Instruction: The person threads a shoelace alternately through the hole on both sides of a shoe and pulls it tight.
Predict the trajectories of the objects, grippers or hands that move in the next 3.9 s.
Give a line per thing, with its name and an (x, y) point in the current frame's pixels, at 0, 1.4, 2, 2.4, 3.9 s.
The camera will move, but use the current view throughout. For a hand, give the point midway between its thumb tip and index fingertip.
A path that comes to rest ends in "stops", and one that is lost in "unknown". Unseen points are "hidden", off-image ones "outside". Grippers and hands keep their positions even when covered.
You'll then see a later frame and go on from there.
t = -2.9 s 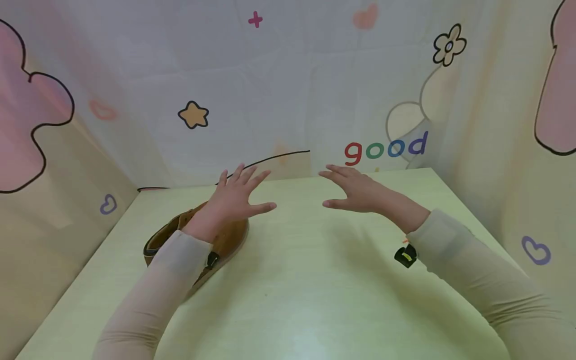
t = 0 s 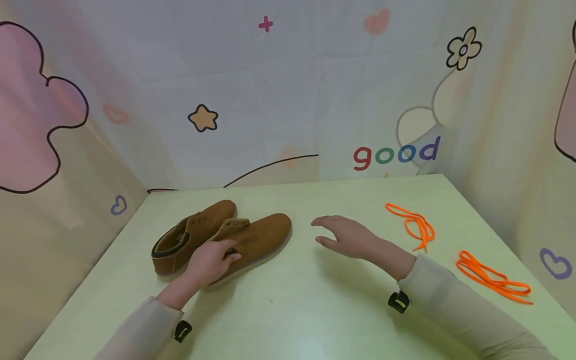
brown leather shoe: (247, 248) (319, 238) (324, 237) (323, 237) (318, 240)
orange shoelace: (415, 223) (415, 223) (415, 222) (415, 221) (362, 266)
left hand: (244, 251) (306, 240) (310, 237) (309, 236) (320, 228)
right hand: (316, 229) (395, 225) (418, 243) (415, 243) (335, 238)

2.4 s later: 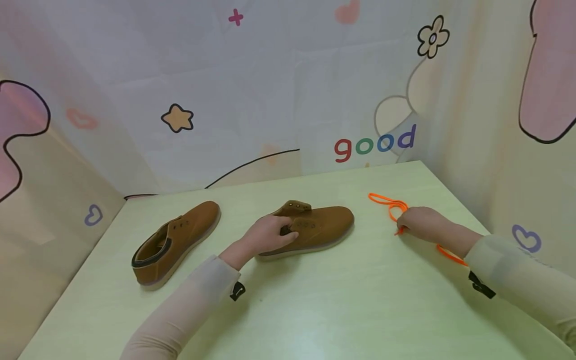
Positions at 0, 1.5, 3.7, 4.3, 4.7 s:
orange shoelace: (395, 209) (346, 257) (318, 232) (328, 243) (328, 243)
left hand: (294, 232) (304, 223) (299, 217) (295, 205) (294, 206)
right hand: (397, 231) (319, 232) (357, 125) (315, 207) (313, 211)

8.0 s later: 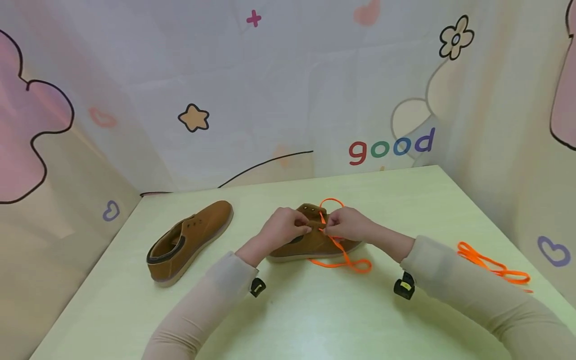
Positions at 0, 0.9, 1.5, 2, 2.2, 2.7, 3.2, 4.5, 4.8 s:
orange shoelace: (339, 246) (329, 237) (329, 240) (325, 229) (324, 225) (338, 237) (337, 231) (324, 226) (322, 217)
left hand: (312, 226) (313, 227) (311, 226) (304, 216) (304, 209) stops
right hand: (328, 231) (306, 187) (288, 196) unknown

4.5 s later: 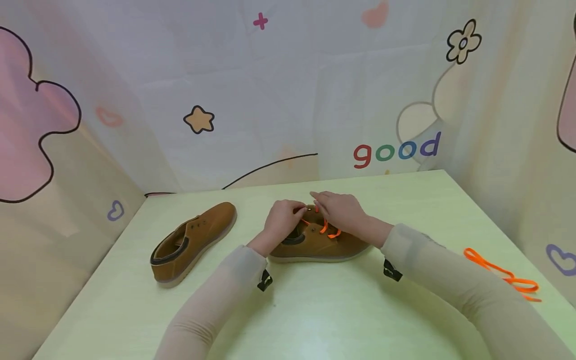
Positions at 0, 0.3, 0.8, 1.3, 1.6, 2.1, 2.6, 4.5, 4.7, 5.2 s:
orange shoelace: (328, 229) (326, 220) (324, 217) (326, 219) (325, 220) (324, 226) (324, 226) (320, 229) stops
left hand: (309, 206) (310, 207) (309, 208) (313, 225) (313, 228) (313, 228) (313, 227) (286, 214) (284, 218) (285, 222)
right hand: (315, 198) (321, 161) (326, 129) (323, 184) (321, 213) (316, 221) (314, 223) unknown

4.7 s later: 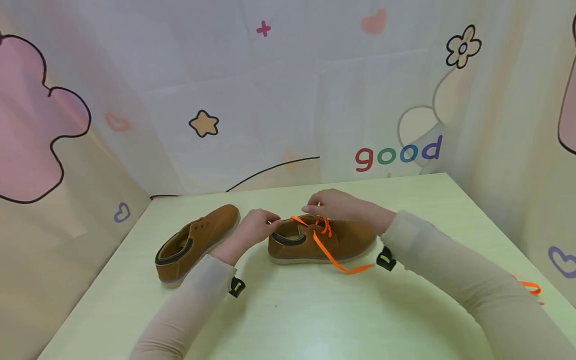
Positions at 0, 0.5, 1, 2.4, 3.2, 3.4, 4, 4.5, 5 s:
brown leather shoe: (320, 242) (318, 242) (320, 240) (318, 242) (318, 241) (318, 241) (318, 241) (329, 238) (362, 229)
orange shoelace: (320, 231) (318, 229) (321, 226) (317, 232) (319, 227) (320, 228) (320, 229) (332, 226) (368, 215)
left hand: (286, 220) (287, 224) (290, 221) (309, 212) (308, 216) (307, 215) (288, 227) (304, 231) (342, 224)
right hand: (311, 214) (297, 192) (319, 179) (312, 212) (311, 159) (309, 172) (336, 249) (350, 271) (362, 282)

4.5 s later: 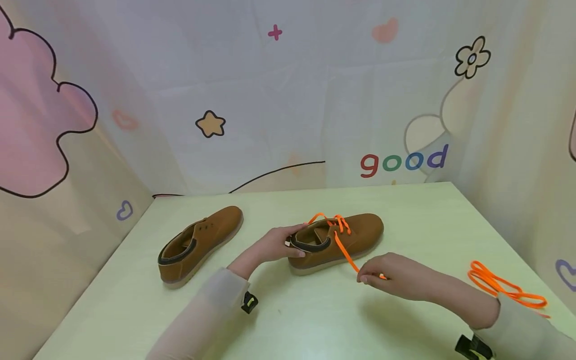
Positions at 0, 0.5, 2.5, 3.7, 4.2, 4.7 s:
brown leather shoe: (335, 243) (368, 234) (412, 214) stops
brown leather shoe: (199, 246) (199, 246) (200, 245) (253, 253) (296, 252) (307, 250)
orange shoelace: (338, 231) (376, 220) (422, 201) stops
orange shoelace: (506, 286) (506, 286) (506, 286) (506, 286) (487, 299) (474, 307)
left hand: (309, 235) (348, 230) (201, 223) (248, 244) (285, 243) (297, 234)
right hand: (357, 278) (369, 288) (380, 299) (394, 295) unknown

